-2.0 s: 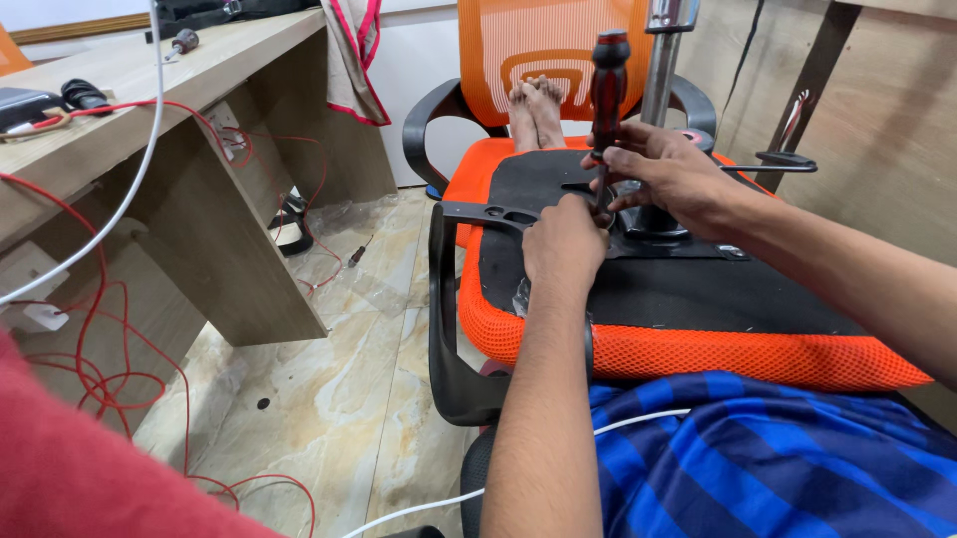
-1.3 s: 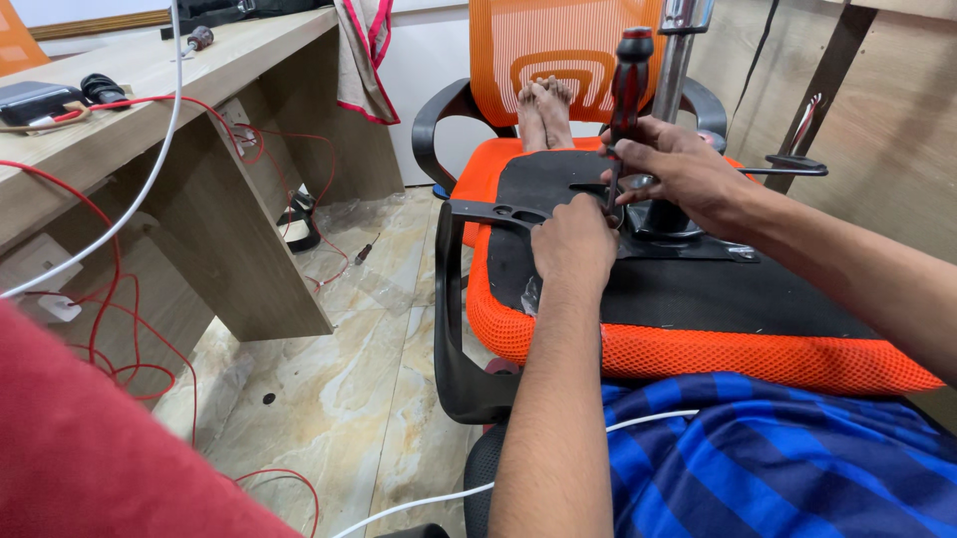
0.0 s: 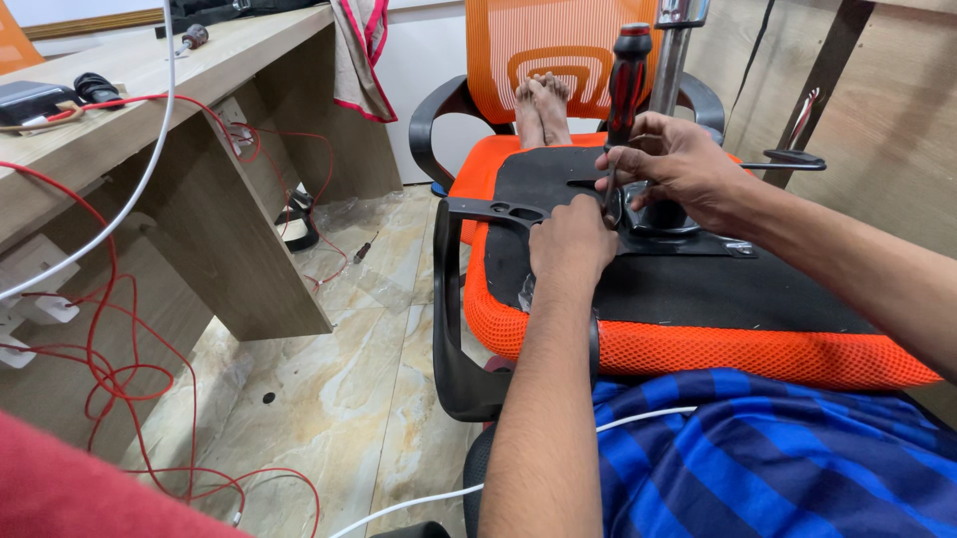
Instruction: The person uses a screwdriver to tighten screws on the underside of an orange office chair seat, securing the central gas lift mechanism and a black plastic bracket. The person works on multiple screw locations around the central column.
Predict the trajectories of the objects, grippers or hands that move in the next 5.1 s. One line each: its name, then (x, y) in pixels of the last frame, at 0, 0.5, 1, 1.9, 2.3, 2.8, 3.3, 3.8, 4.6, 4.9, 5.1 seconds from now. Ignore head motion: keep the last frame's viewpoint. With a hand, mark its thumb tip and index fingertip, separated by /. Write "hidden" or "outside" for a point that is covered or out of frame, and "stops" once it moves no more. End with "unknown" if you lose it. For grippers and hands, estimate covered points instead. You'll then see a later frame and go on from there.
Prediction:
red and black screwdriver: (622, 111) (618, 111) (621, 109) (630, 111) (637, 112) (622, 115) (628, 112) (628, 113) (616, 116) (618, 117) (605, 119)
right hand: (615, 152)/(616, 144) (613, 151)/(598, 144) (613, 151)/(603, 144) (611, 151)/(594, 136) (606, 156)/(606, 136) (605, 162)/(608, 145) (605, 156)/(615, 138) (603, 157)/(614, 144) (612, 152)/(592, 138) (597, 165)/(605, 146) (605, 155)/(593, 145)

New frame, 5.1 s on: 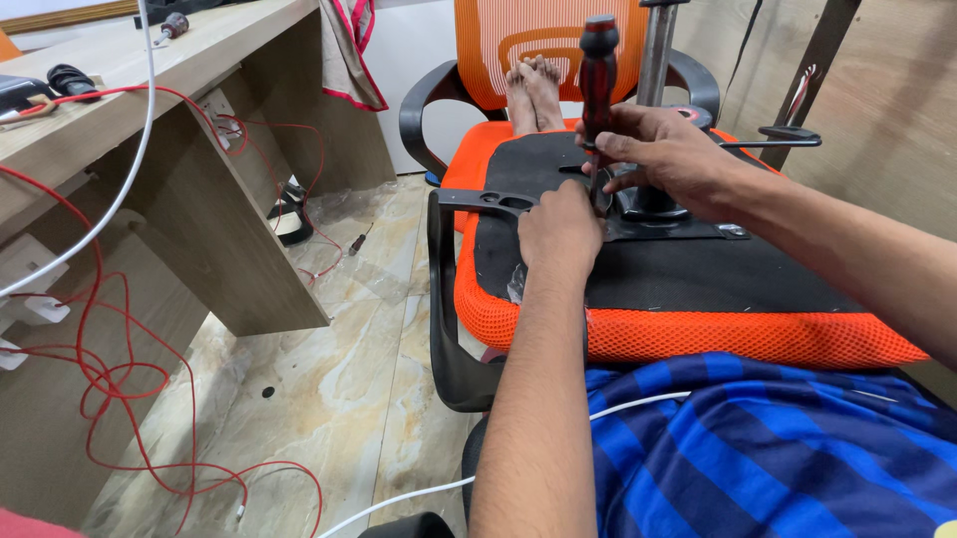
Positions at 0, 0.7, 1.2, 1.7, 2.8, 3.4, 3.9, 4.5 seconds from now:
red and black screwdriver: (597, 102) (621, 101) (616, 97) (637, 97) (634, 99) (588, 105) (613, 101) (585, 106)
right hand: (598, 139)/(585, 129) (606, 147)/(587, 134) (598, 144)/(587, 127) (599, 136)/(594, 134) (592, 139)/(591, 142) (585, 151)/(574, 141) stops

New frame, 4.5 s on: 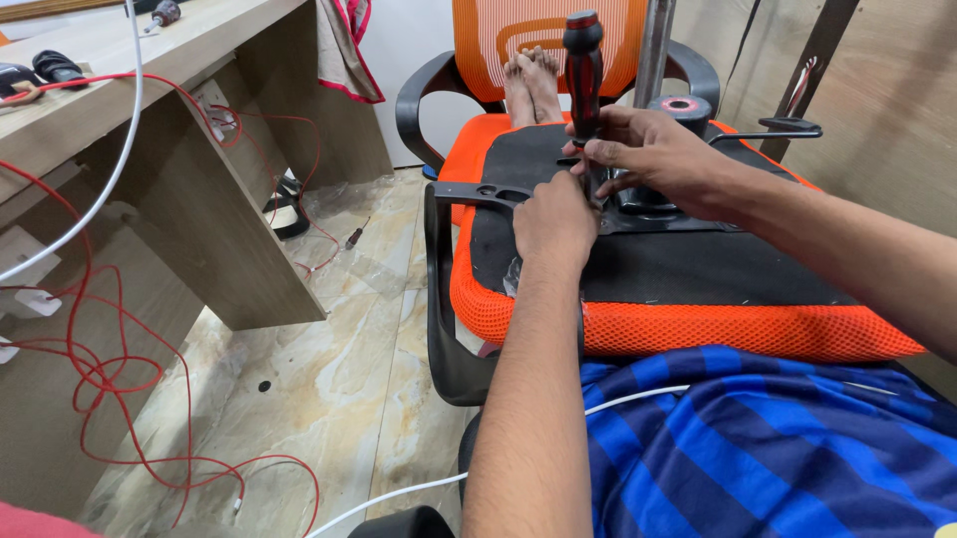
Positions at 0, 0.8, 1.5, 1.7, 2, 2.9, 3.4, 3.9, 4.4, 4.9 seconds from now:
red and black screwdriver: (585, 97) (602, 95) (614, 94) (588, 97) (624, 93) (599, 95) (586, 99) (610, 98) (616, 94) (617, 92)
left hand: (591, 200)/(573, 196) (607, 214)/(576, 203) (600, 201)/(578, 193) (595, 204)/(574, 192) (603, 204)/(583, 197) (603, 210)/(578, 199) (592, 203)/(580, 195) (599, 209)/(588, 192) (600, 196)/(580, 197) (598, 196)/(580, 196)
right hand: (586, 148)/(572, 131) (586, 150)/(594, 129) (582, 146)/(594, 118) (594, 141)/(581, 125) (593, 144)/(595, 122) (596, 133)/(583, 128) (599, 134)/(578, 122) (588, 139)/(576, 130) (598, 132)/(596, 126) (607, 119)/(595, 114)

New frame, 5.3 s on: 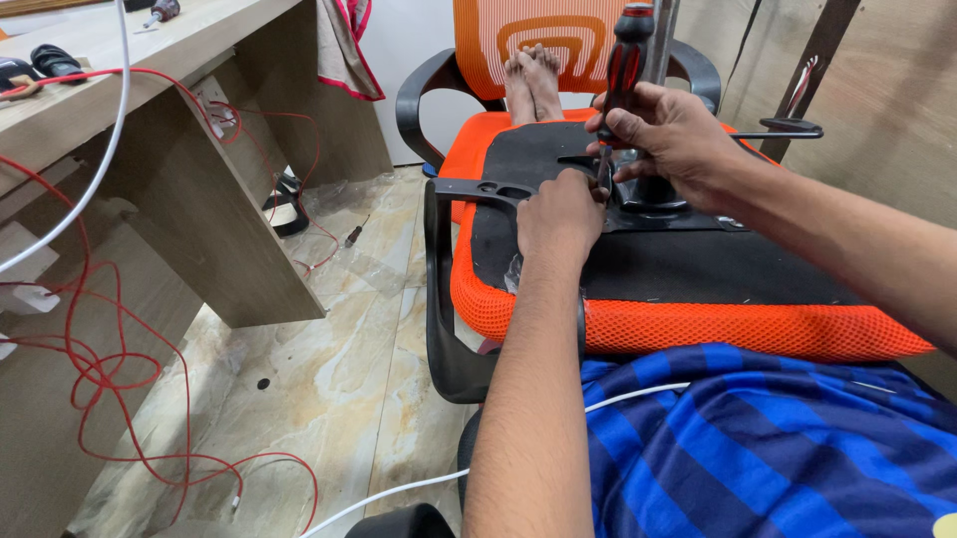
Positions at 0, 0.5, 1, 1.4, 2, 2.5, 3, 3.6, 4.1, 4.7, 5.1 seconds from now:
red and black screwdriver: (619, 90) (617, 90) (619, 89) (621, 88) (614, 90) (619, 90) (618, 90) (685, 73) (749, 144) (798, 98) (780, 90)
left hand: (602, 196)/(587, 199) (602, 196)/(592, 192) (602, 194)/(587, 196) (602, 194)/(590, 193) (598, 198)/(588, 193) (601, 196)/(586, 197) (600, 194)/(585, 195) (660, 206)/(600, 204) (654, 195)/(633, 195) (725, 211)/(720, 205) (731, 209)/(725, 210)
right hand: (612, 113)/(597, 107) (605, 118)/(598, 110) (602, 115)/(597, 109) (604, 117)/(597, 109) (607, 113)/(593, 102) (609, 120)/(600, 115) (611, 117)/(600, 114) (680, 75)/(662, 73) (757, 127)/(730, 140) (801, 101)/(783, 96) (776, 95)/(762, 89)

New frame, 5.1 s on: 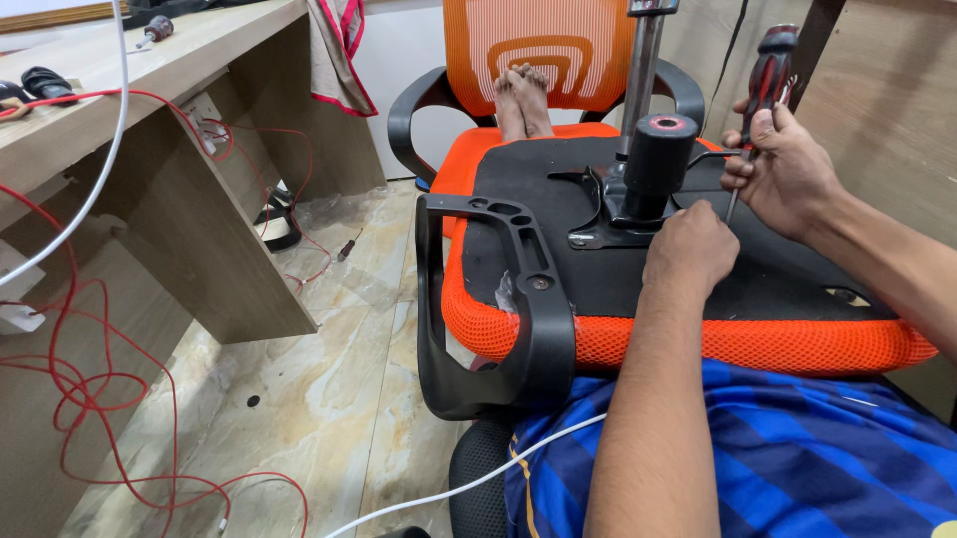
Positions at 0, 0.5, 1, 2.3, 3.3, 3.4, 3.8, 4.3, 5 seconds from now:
red and black screwdriver: (758, 112) (749, 112) (755, 111) (769, 113) (786, 110) (776, 110) (774, 108) (755, 111) (766, 117)
right hand: (754, 117)/(741, 111) (746, 121)/(732, 120) (729, 98)/(748, 133) (735, 87)/(771, 118) (763, 66)/(782, 97) (747, 77)/(775, 103) (750, 78)/(778, 81) (753, 91)/(769, 95) (782, 104)/(772, 123)

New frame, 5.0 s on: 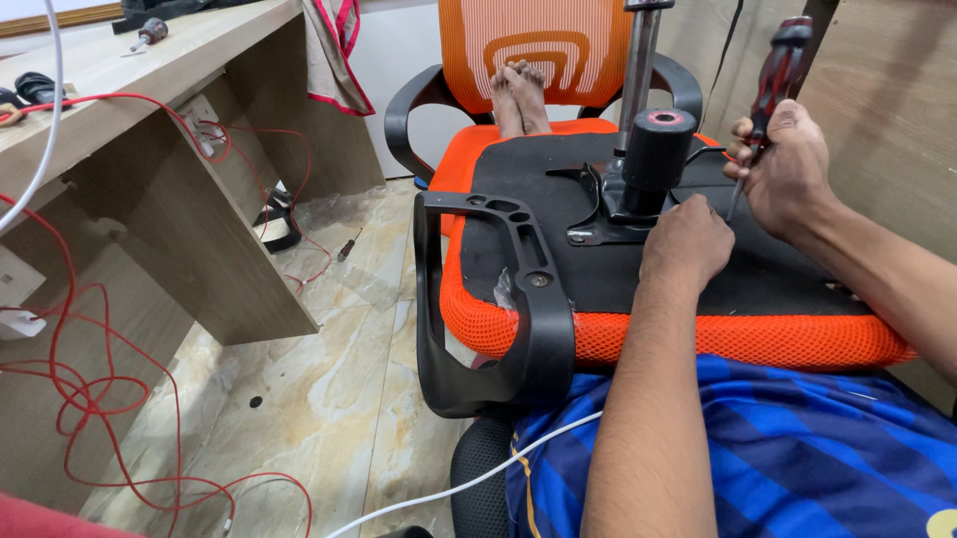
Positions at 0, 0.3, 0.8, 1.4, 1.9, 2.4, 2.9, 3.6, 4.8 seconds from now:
red and black screwdriver: (766, 108) (755, 106) (745, 105) (739, 104) (735, 105) (736, 105) (739, 104) stops
right hand: (782, 94)/(772, 114) (745, 119)/(767, 107) (740, 112)/(757, 104) (726, 123)/(711, 120) (740, 124)/(722, 125) (745, 128)/(734, 119) (751, 121)/(727, 119) (747, 113)/(751, 118) (761, 123)/(745, 132)

